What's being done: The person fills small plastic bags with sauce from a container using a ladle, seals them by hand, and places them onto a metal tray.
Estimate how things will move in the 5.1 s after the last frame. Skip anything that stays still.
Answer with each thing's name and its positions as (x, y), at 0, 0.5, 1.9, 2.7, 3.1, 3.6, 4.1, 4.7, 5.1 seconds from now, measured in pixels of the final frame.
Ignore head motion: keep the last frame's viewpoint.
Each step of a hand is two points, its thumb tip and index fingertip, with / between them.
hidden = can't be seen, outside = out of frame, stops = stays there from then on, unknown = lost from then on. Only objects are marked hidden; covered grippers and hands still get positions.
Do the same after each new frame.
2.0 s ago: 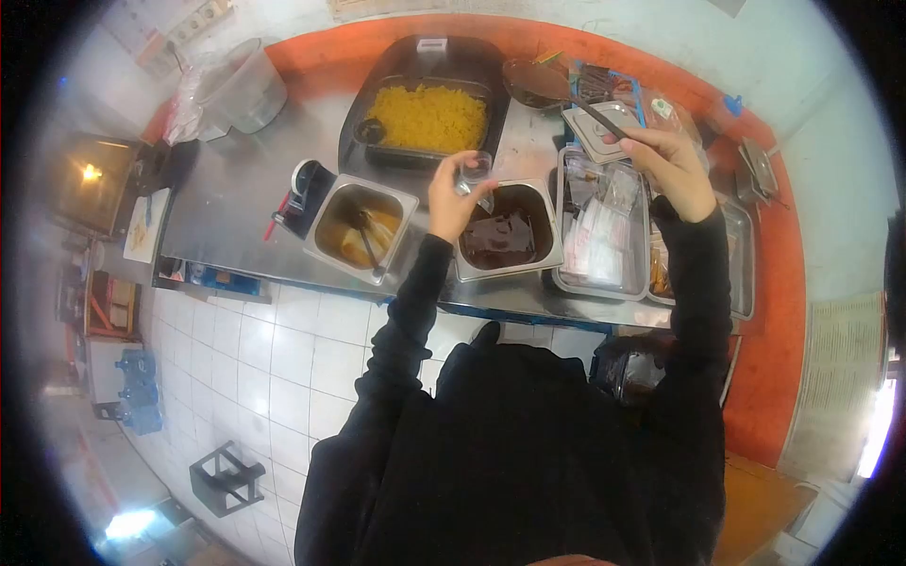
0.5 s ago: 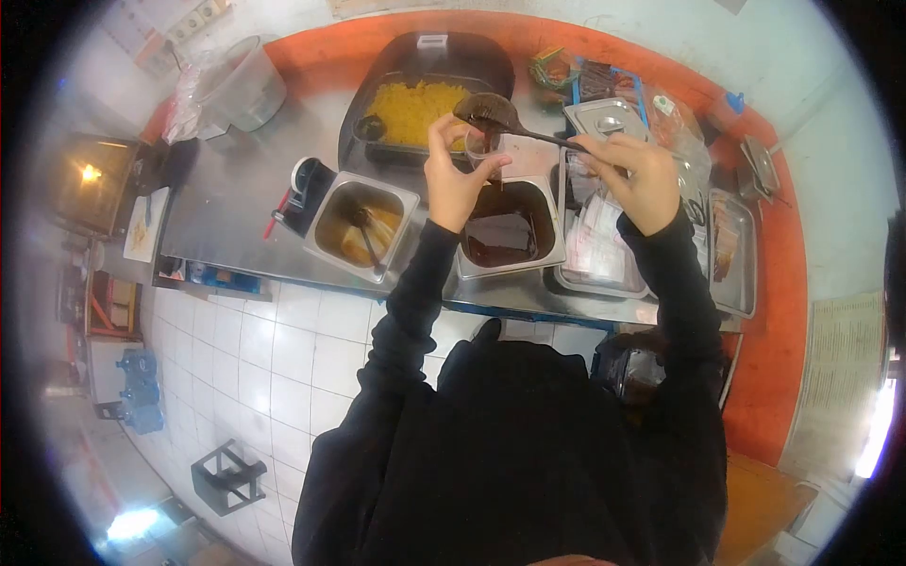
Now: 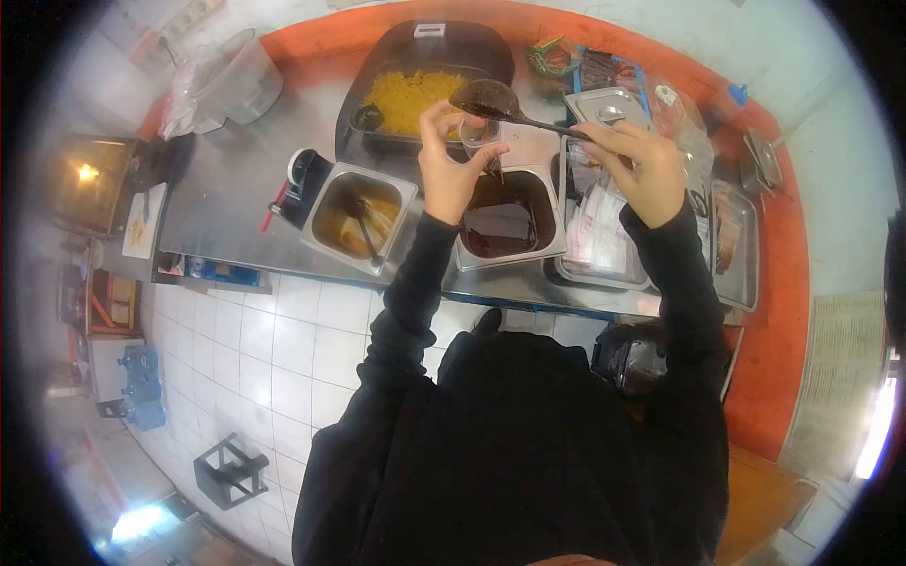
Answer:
black ladle: (524, 120) (545, 178) (532, 233) stops
small clear zip bag: (481, 143) (466, 142) (670, 328) (744, 285) (729, 265) stops
small clear zip bag: hidden hidden hidden hidden hidden (609, 228) (630, 259) (552, 263) (551, 296)
left hand: (505, 147)/(451, 105) (490, 154)/(437, 109) (651, 311)/(652, 306) (583, 317)/(592, 298) (534, 302)/(542, 284) (522, 292)/(530, 278) (589, 278)/(592, 263) (543, 295)/(543, 288) (543, 300)/(537, 303)
right hand: (594, 149)/(584, 132) (581, 193)/(581, 185) (670, 323)/(673, 316) (751, 283)/(754, 285) (726, 252)/(740, 256) (606, 226)/(603, 222) (643, 259)/(631, 245) (541, 303)/(557, 281) (552, 301)/(560, 299)

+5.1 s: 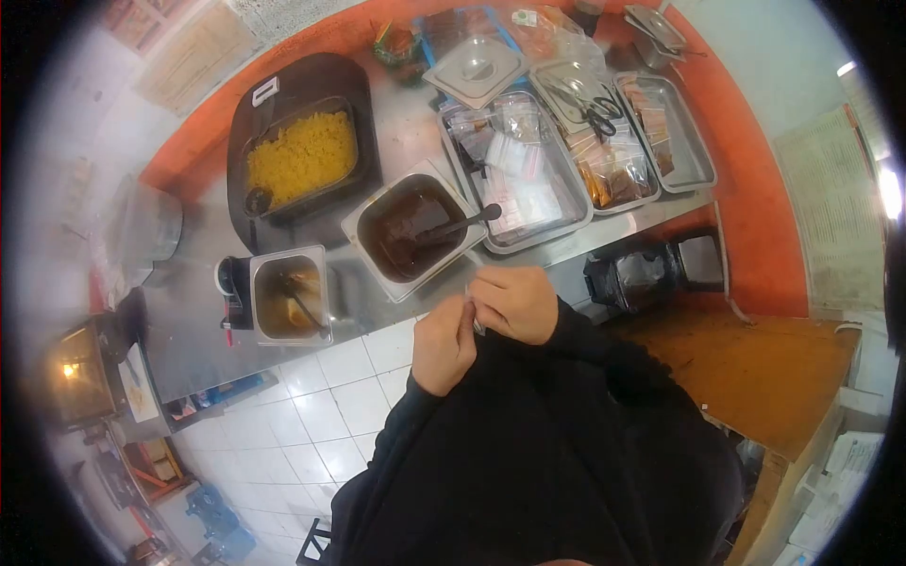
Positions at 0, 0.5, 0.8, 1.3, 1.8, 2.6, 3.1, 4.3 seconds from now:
black ladle: (449, 226) (449, 226) (449, 226) (449, 226) (432, 237) (427, 231) (434, 230) (433, 236)
small clear zip bag: (473, 300) (465, 299) (463, 312) (457, 294) (331, 338) (303, 356) (296, 369) (301, 369)
left hand: (469, 306)/(465, 311) (468, 307)/(462, 313) (455, 308)/(448, 302) (457, 304)/(440, 275) (355, 334)/(319, 327) (312, 351)/(283, 343) (307, 362)/(278, 357) (309, 360)/(285, 355)
right hand: (475, 306)/(481, 300) (464, 286)/(462, 271) (468, 302)/(461, 278) (457, 307)/(444, 278) (456, 227)/(454, 217) (433, 233)/(440, 229) (445, 231)/(452, 231) (447, 235)/(442, 234)

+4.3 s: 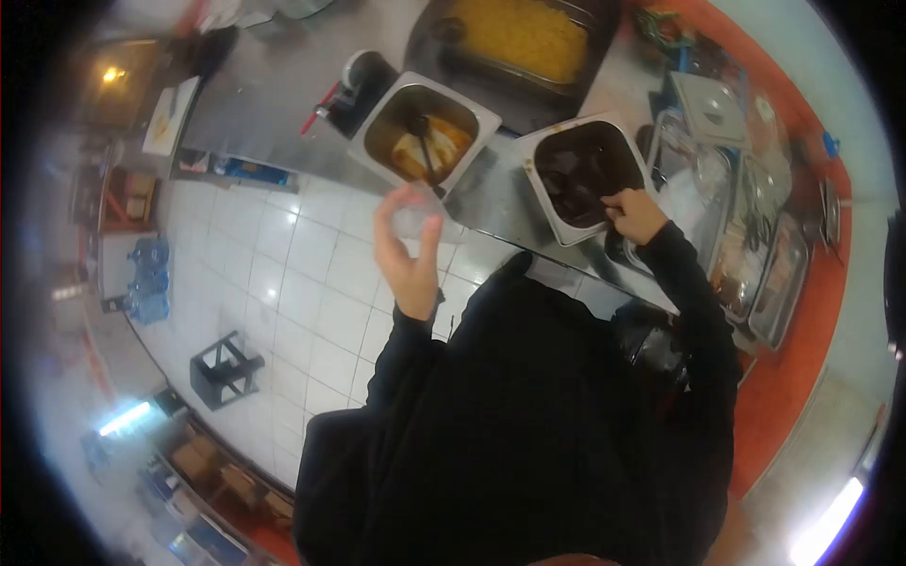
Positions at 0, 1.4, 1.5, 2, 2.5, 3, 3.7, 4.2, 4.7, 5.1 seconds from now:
black ladle: (589, 197) (598, 177) (621, 169) (744, 106) (673, 115) (681, 106) (665, 95) (668, 138) (652, 179) (640, 206)
small clear zip bag: (416, 218) (455, 148) (470, 120) (605, 114) (628, 118) (621, 106) (617, 96) (587, 102) (690, 248) (698, 345)
left hand: (435, 217)/(409, 191) (469, 151)/(435, 108) (491, 124)/(459, 80) (613, 125)/(597, 86) (642, 132)/(616, 90) (636, 118)/(606, 76) (633, 109)/(600, 54) (601, 121)/(565, 54) (694, 264)/(693, 209) (688, 321)/(695, 321)
right hand: (612, 211)/(605, 205) (629, 219)/(628, 200) (654, 215)/(652, 195) (778, 196)/(769, 173) (715, 184)/(716, 164) (728, 181)/(732, 157) (729, 170)/(728, 145) (696, 184)/(680, 169) (682, 264)/(709, 262) (709, 354)/(722, 353)

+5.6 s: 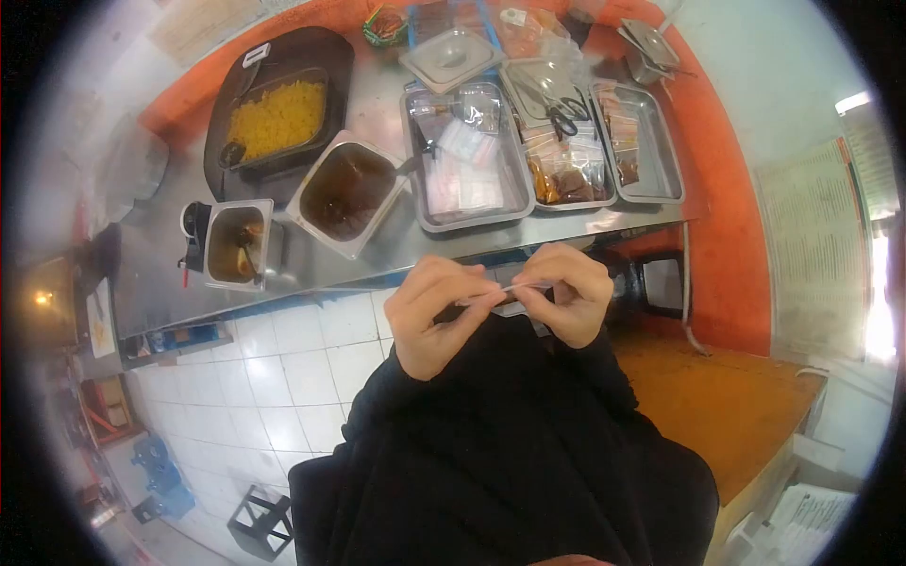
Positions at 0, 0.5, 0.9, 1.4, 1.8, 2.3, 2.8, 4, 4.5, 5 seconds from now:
small clear zip bag: (507, 297) (600, 281) (651, 180) (622, 155) (624, 144) (626, 162) stops
small clear zip bag: hidden hidden hidden hidden hidden hidden hidden (469, 169) (468, 244) (488, 252)
left hand: (489, 291)/(485, 282) (586, 278)/(587, 255) (594, 158)/(592, 151) (609, 107)/(602, 94) (613, 99)/(607, 91) (635, 103)/(643, 106) (725, 255)/(714, 259) (459, 179)/(453, 173) (466, 221)/(463, 227) (477, 238)/(475, 235)
right hand: (513, 289)/(521, 277) (622, 275)/(618, 258) (653, 172)/(654, 172) (625, 151)/(629, 150) (622, 137)/(626, 135) (644, 128)/(652, 125) (465, 158)/(462, 154) (481, 146)/(489, 143) (470, 221)/(477, 219) (488, 231)/(487, 219)

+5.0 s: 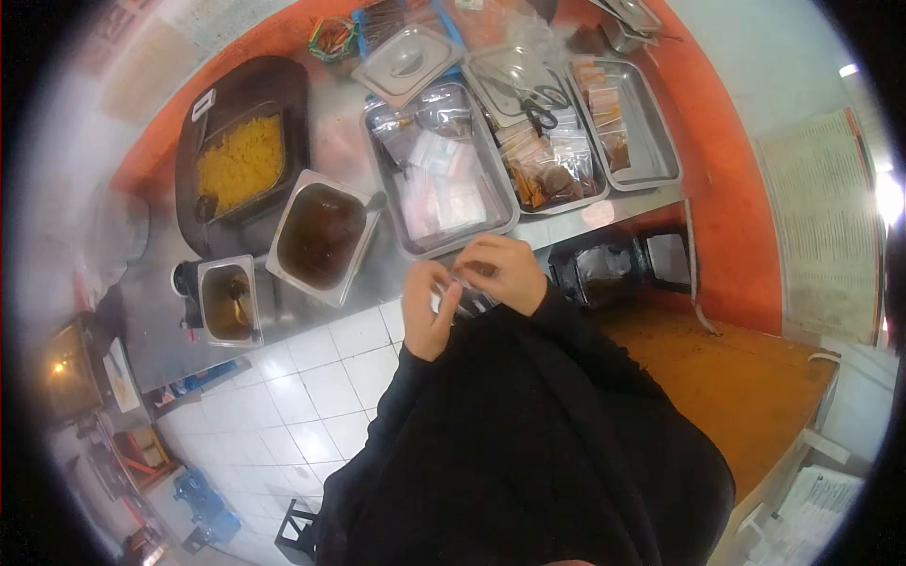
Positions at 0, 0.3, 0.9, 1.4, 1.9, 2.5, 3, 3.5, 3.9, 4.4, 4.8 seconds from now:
black ladle: (358, 225) (358, 225) (343, 232) (332, 238) (329, 252) (334, 242) (335, 236) (324, 236) (328, 249) (331, 234) (343, 250)
steel pan of dark sauce: (321, 236) (321, 236) (321, 236) (321, 236) (309, 245) (305, 250) (303, 253) (306, 252) (304, 254) (298, 260) (298, 260)
small clear zip bag: (467, 294) (446, 306) (339, 258) (231, 366) (227, 365) (219, 306) (285, 192) (277, 191) (272, 196) (270, 203) (274, 205)
left hand: (454, 280)/(452, 276) (428, 293)/(429, 294) (352, 272)/(327, 247) (235, 360)/(208, 361) (234, 357)/(208, 362) (220, 298)/(200, 290) (294, 195)/(285, 173) (285, 191)/(282, 173) (279, 192)/(275, 175) stops
right hand: (464, 273)/(461, 259) (446, 314)/(448, 302) (346, 276)/(334, 249) (334, 224)/(342, 223) (341, 254)/(352, 252) (337, 236)/(347, 236) (348, 237)/(358, 235) (340, 236)/(348, 235) (344, 249)/(344, 241) (351, 233)/(341, 217) (363, 259)/(362, 252)

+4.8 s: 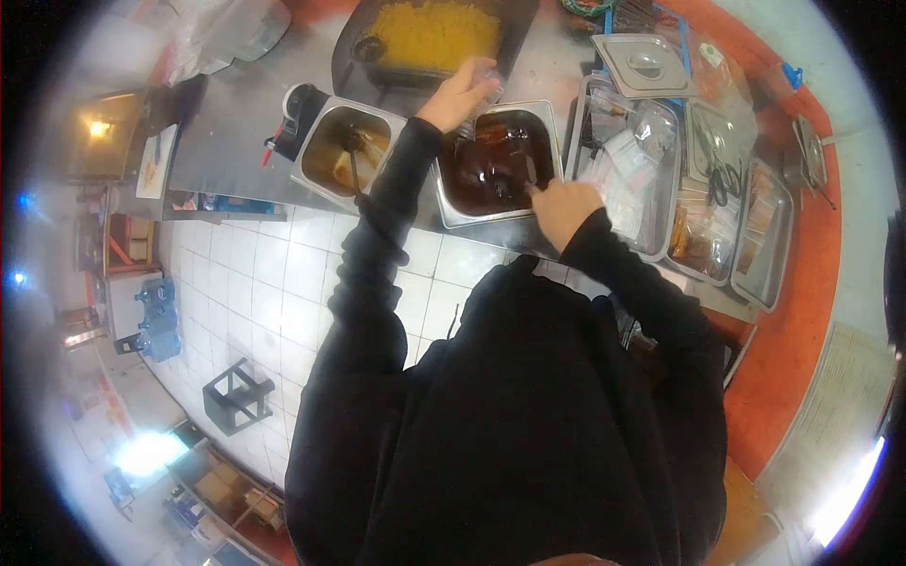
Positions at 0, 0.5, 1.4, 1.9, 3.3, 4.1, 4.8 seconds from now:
black ladle: (521, 181) (526, 164) (522, 178) (503, 179) (555, 120) (536, 18) (500, 59)
small clear zip bag: (483, 93) (480, 86) (477, 82) (477, 82) (359, 188) (451, 95) (450, 79)
left hand: (493, 82)/(493, 65) (494, 82)/(486, 68) (484, 72)/(477, 61) (480, 69)/(479, 62) (387, 173)/(328, 154) (476, 99)/(438, 69) (477, 87)/(430, 64)
right hand: (543, 204)/(542, 196) (549, 184)/(553, 189) (547, 185)/(553, 184) (536, 196)/(522, 185) (597, 163)/(595, 144) (604, 74)/(593, 52) (564, 99)/(557, 74)

